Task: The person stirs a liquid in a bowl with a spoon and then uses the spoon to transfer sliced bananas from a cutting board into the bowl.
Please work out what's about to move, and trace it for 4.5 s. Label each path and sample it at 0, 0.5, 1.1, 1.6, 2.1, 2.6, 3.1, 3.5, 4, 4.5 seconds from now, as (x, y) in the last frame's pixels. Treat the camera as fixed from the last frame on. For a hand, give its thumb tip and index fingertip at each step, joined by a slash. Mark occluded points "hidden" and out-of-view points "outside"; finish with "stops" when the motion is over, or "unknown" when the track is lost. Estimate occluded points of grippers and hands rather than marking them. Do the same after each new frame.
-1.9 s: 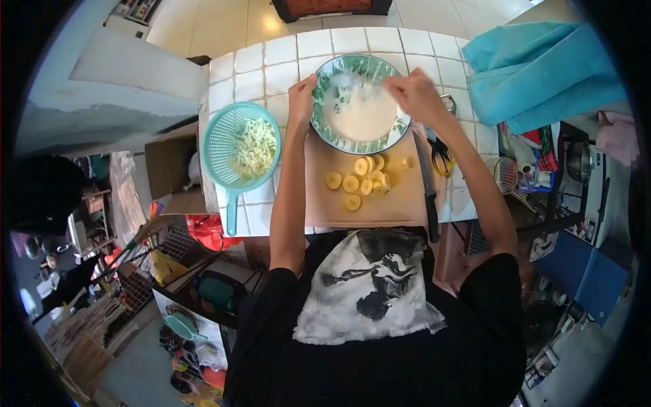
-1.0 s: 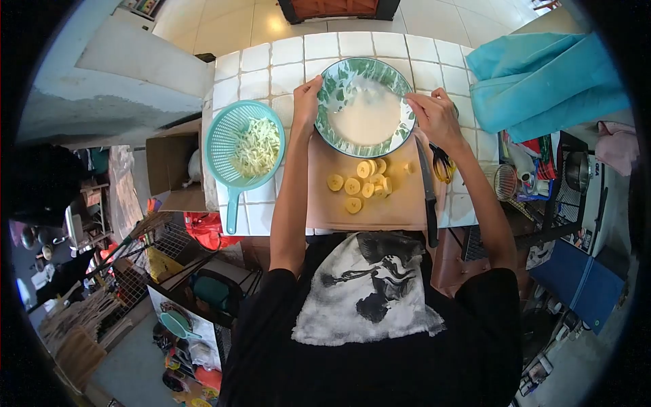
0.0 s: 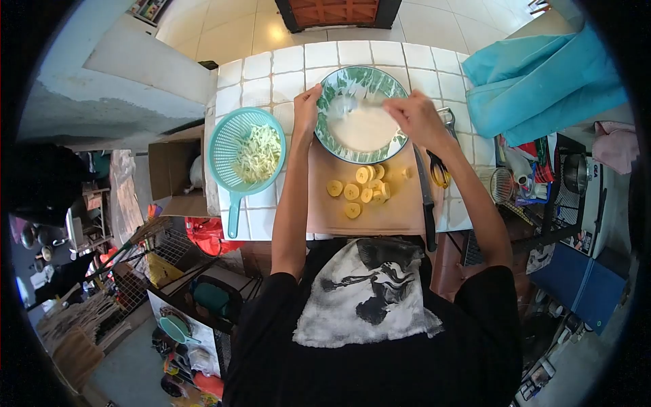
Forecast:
metal spoon: (366, 103) (359, 107) (357, 114) (390, 97) (373, 111) (365, 96) (364, 117) (409, 113) (375, 115) (389, 131)
right hand: (387, 109)/(385, 106) (382, 105)/(381, 106) (379, 108)/(378, 108) (412, 101)/(410, 101) (398, 114)/(396, 113) (385, 100)/(382, 99) (385, 115)/(383, 112) (429, 109)/(428, 107) (398, 112)/(397, 112) (411, 127)/(412, 125)

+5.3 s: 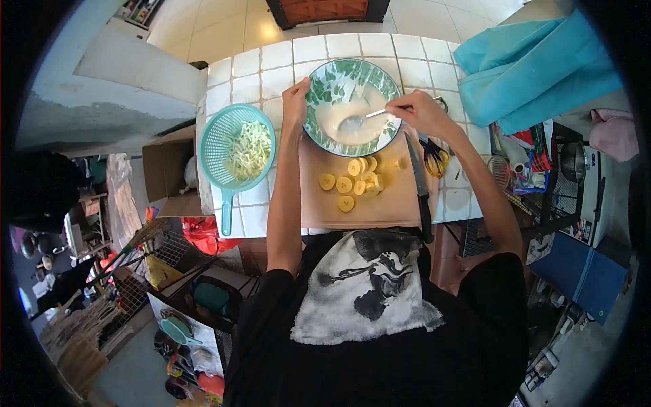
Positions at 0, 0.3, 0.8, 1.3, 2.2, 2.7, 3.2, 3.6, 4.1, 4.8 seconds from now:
metal spoon: (369, 116) (391, 118) (378, 107) (369, 105) (366, 132) (374, 105) (369, 88) (375, 87) (360, 105) (342, 137)
right hand: (394, 111)/(392, 108) (411, 109)/(409, 107) (402, 100)/(401, 98) (391, 99)/(392, 97) (388, 132)/(388, 132) (396, 107)/(396, 109) (389, 93)/(388, 93) (396, 90)/(397, 88) (386, 110)/(387, 108) (362, 146)/(363, 149)

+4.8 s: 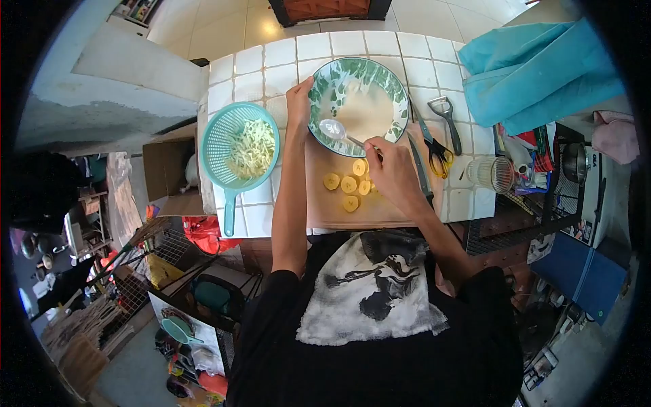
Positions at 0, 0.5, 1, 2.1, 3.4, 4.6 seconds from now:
metal spoon: (349, 137) (363, 138) (377, 102) (357, 90) (378, 103) (373, 97)
right hand: (369, 147)/(370, 149) (381, 147)/(382, 149) (401, 104)/(398, 102) (380, 84)/(378, 80) (402, 95)/(400, 91) (399, 100)/(395, 97)

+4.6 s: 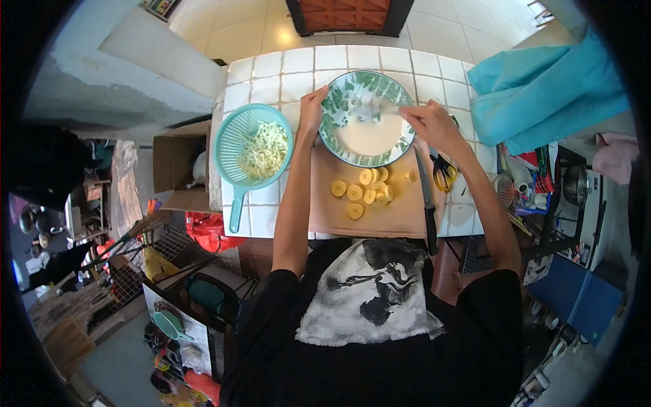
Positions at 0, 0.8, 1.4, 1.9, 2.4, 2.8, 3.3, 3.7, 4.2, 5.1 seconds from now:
metal spoon: (384, 110) (366, 115) (410, 102) (386, 129) (387, 122) (410, 104) (390, 132) (384, 123) (407, 116) (398, 123)
right hand: (408, 115)/(405, 112) (388, 113)/(386, 111) (432, 94)/(435, 94) (400, 123)/(398, 124) (413, 116)/(412, 114) (424, 94)/(425, 92) (403, 126)/(404, 124) (405, 120)/(405, 118) (429, 110)/(429, 107) (419, 116)/(419, 114)

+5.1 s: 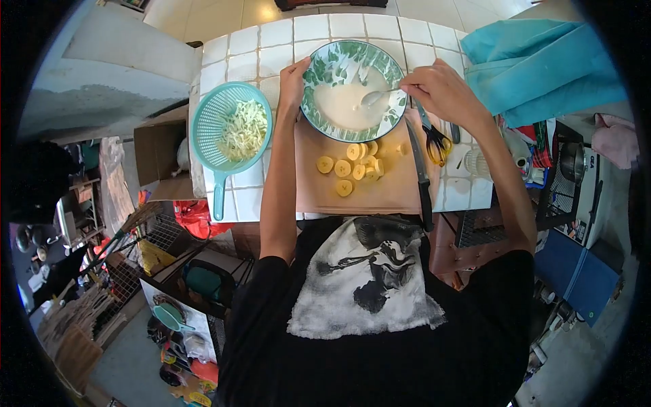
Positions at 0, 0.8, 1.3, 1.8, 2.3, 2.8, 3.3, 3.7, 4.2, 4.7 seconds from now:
metal spoon: (387, 93) (380, 90) (376, 91) (372, 90) (380, 94) (383, 82) (373, 93) (373, 105) (386, 112) (378, 99)
right hand: (410, 85)/(409, 83) (402, 84)/(404, 84) (399, 90)/(398, 92) (396, 94)/(396, 92) (401, 91)/(401, 89) (403, 87)/(403, 87) (395, 90)/(395, 87) (392, 100)/(392, 99) (407, 110)/(408, 109) (399, 96)/(399, 97)

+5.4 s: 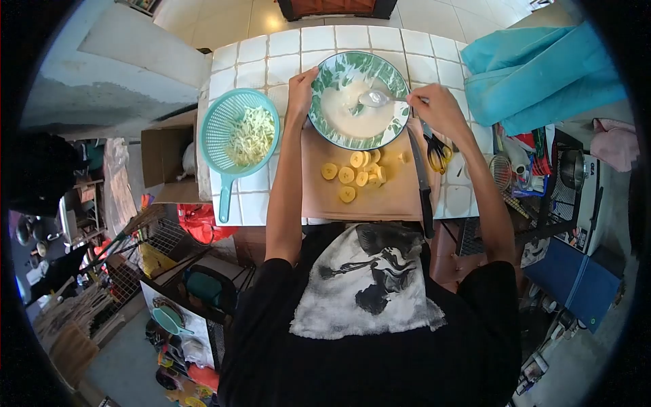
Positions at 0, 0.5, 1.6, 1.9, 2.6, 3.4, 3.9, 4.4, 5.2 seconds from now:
metal spoon: (393, 100) (378, 109) (366, 107) (395, 82) (391, 102) (396, 99) (380, 104) (374, 81) (369, 90)
right hand: (409, 99)/(411, 99) (399, 105)/(398, 106) (386, 104)/(386, 104) (411, 82)/(413, 84) (409, 101)/(409, 103) (413, 98)/(412, 99) (404, 104)/(403, 104) (396, 90)/(395, 88) (387, 89)/(390, 89)

